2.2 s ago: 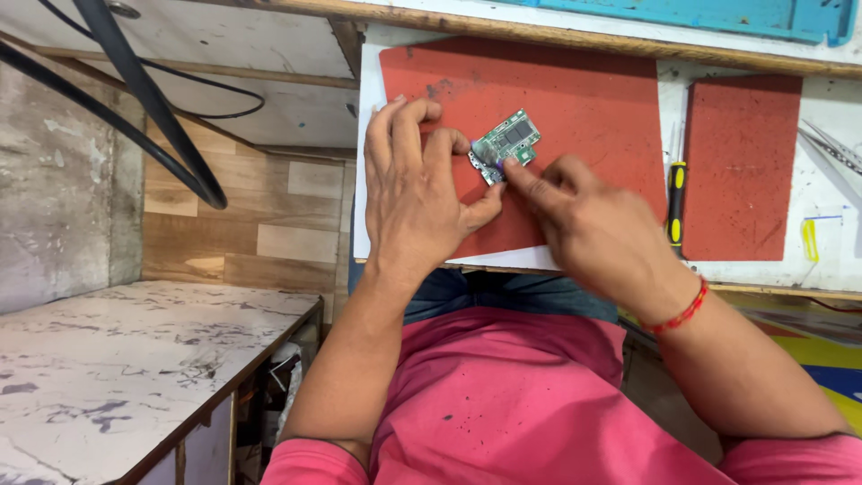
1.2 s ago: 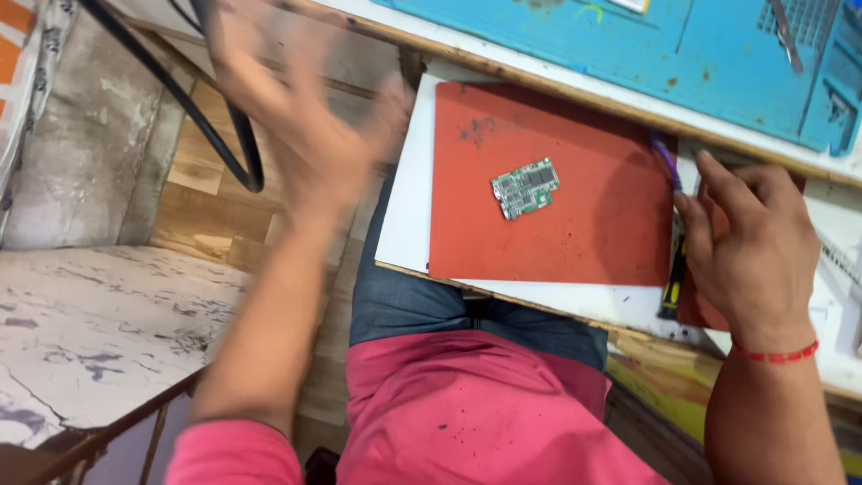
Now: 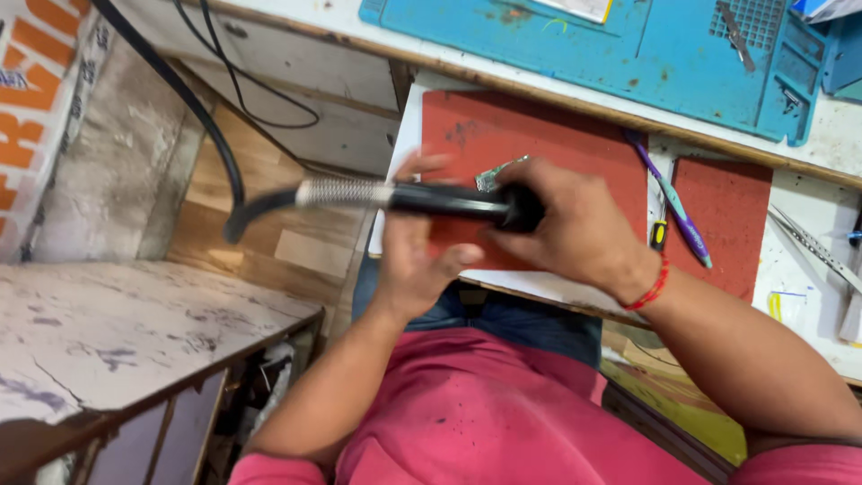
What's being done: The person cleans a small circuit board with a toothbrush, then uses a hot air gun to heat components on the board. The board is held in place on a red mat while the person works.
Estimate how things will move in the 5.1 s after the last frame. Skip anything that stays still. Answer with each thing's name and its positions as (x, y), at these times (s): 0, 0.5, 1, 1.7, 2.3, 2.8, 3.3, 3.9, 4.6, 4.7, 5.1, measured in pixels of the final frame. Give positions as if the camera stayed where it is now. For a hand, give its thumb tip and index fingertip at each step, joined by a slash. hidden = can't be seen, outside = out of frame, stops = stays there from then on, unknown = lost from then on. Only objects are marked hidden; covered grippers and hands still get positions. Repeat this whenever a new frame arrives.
small green circuit board: (496, 176) (504, 191) (509, 183) (503, 169) (518, 182) stops
black hot air gun: (444, 201) (393, 215) (391, 218) (386, 213) (390, 222) (391, 224) (394, 221) (403, 243) (389, 229) (400, 244) (391, 231)
left hand: (466, 241)/(434, 180) (416, 191)/(426, 180) (418, 199)/(421, 189) (430, 206)/(423, 191) (420, 206)/(416, 195) (423, 213)/(417, 203) (428, 213)/(417, 200) (436, 228)/(424, 221) (423, 216)/(412, 207) (425, 220)/(413, 209) (423, 218)/(416, 214)
right hand: (486, 238)/(499, 184) (544, 202)/(520, 159) (540, 195)/(526, 155) (543, 194)/(533, 154) (549, 199)/(538, 162) (550, 201)/(537, 164) (549, 199)/(534, 161) (548, 203)/(532, 165) (547, 203)/(535, 164) (547, 202)/(536, 163) (531, 219)/(528, 166)

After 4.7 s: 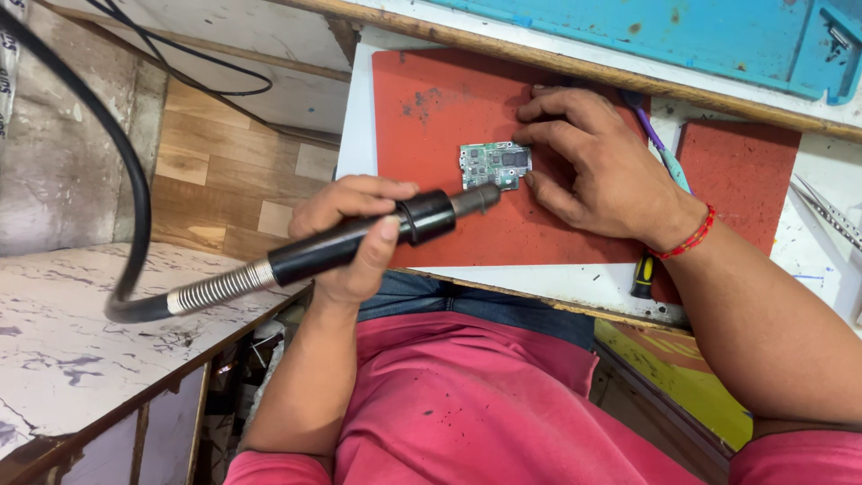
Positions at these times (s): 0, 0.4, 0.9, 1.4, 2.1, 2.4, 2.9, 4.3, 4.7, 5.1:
black hot air gun: (360, 240) (348, 225) (354, 243) (359, 238) (352, 233) (342, 210) (359, 216) (366, 223) (353, 208) (357, 227)
left hand: (386, 212)/(374, 198) (384, 210)/(378, 204) (380, 214)/(369, 206) (383, 205)/(371, 196) (377, 201)/(368, 195) (386, 200)/(373, 183) (398, 204)/(383, 177) (404, 208)/(391, 183) (391, 197)/(380, 179) (392, 202)/(381, 182)
right hand: (532, 181)/(520, 136) (514, 201)/(509, 141) (523, 198)/(525, 141) (527, 199)/(524, 144) (527, 203)/(516, 145) (536, 193)/(519, 138) (540, 180)/(524, 133) stops

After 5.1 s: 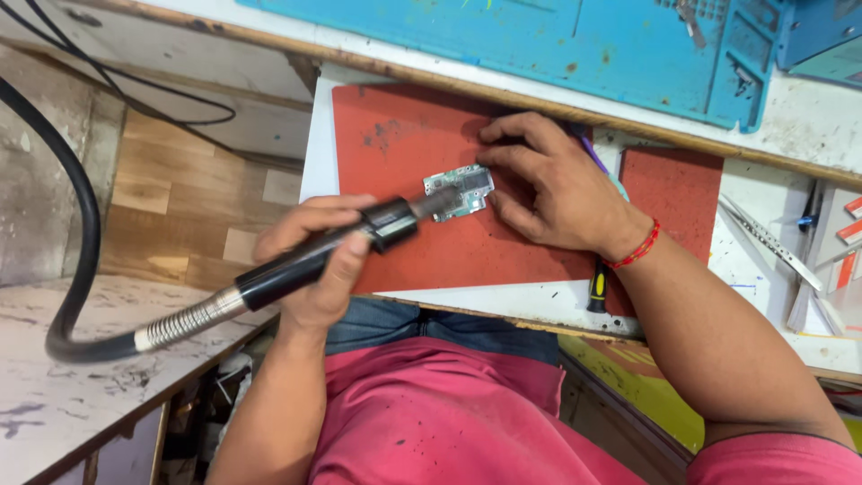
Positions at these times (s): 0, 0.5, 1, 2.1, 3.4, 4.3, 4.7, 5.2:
black hot air gun: (326, 256) (331, 256) (326, 252) (330, 263) (315, 247) (325, 246) (341, 255) (349, 262)
left hand: (359, 230)/(349, 211) (366, 236)/(355, 216) (368, 238)/(359, 220) (357, 235)/(347, 219) (353, 228)/(339, 220) (362, 226)/(348, 207) (369, 226)/(353, 213) (377, 235)/(363, 220)

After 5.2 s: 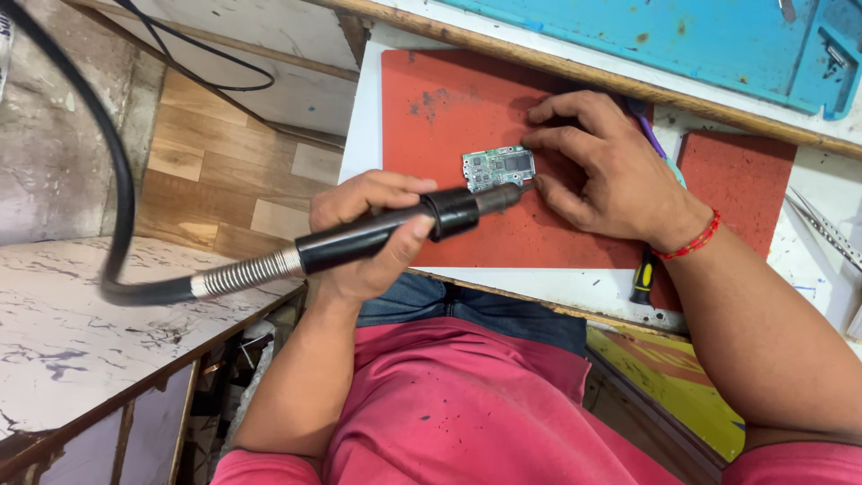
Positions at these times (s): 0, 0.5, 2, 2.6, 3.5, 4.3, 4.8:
black hot air gun: (385, 233) (377, 223) (363, 205) (381, 211) (370, 230) (357, 227) (353, 232)
left hand: (416, 207)/(401, 190) (409, 199)/(398, 185) (406, 196)/(392, 182) (419, 197)/(403, 178) (407, 213)/(394, 198) (392, 206)/(378, 190) (397, 217)/(380, 200)
right hand: (544, 183)/(529, 141) (546, 187)/(528, 143) (540, 184)/(525, 142) (541, 183)/(527, 144) (541, 180)/(530, 140) (528, 197)/(530, 136) (528, 196)/(532, 136)

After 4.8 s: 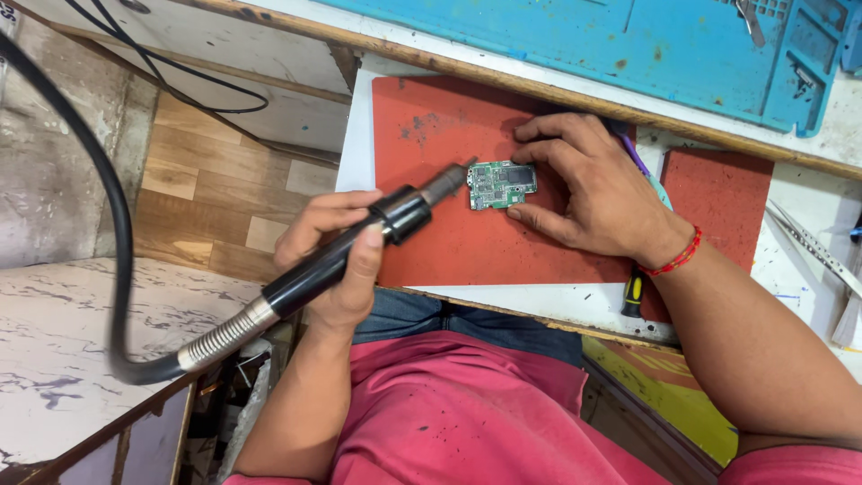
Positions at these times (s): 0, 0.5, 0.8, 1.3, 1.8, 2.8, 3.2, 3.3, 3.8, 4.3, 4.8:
black hot air gun: (345, 256) (358, 255) (368, 262) (365, 248) (359, 245) (349, 245) (337, 242) (352, 250) (361, 257) (358, 257) (365, 258)
left hand: (388, 241)/(371, 224) (385, 237)/(371, 222) (395, 234)/(379, 219) (399, 232)/(383, 215) (402, 232)/(384, 218) (379, 229)/(367, 219) (370, 222)/(358, 212) (374, 226)/(362, 215) (381, 228)/(369, 216) (379, 224)/(367, 213) (388, 229)/(373, 218)

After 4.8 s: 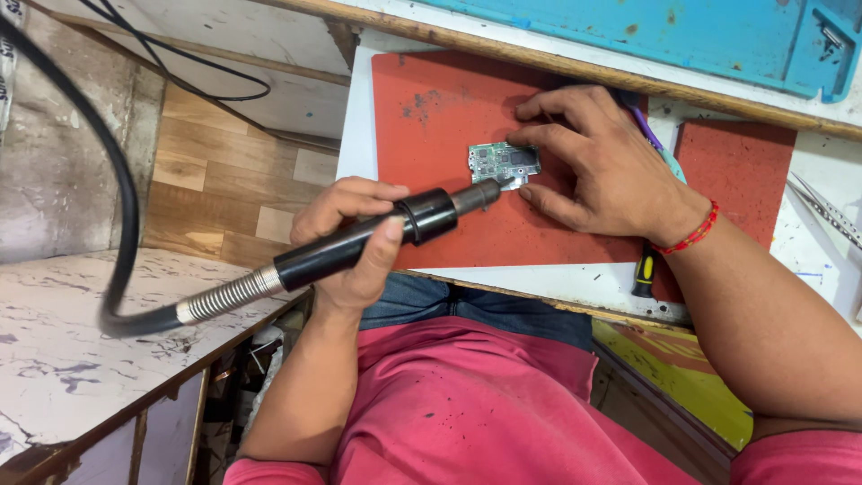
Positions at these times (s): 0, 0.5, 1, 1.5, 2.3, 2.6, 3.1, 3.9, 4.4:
black hot air gun: (365, 241) (354, 235) (344, 231) (341, 225) (369, 232) (340, 232) (356, 234) (379, 240) (384, 244)
left hand: (387, 210)/(372, 200) (378, 203)/(365, 195) (371, 205)/(359, 196) (373, 204)/(358, 195) (403, 212)/(384, 200) (367, 203)/(356, 199) (385, 212)/(370, 199) (422, 227)/(399, 212) (426, 231)/(401, 216)
right hand: (529, 192)/(514, 139) (532, 192)/(516, 137) (535, 184)/(520, 127) stops

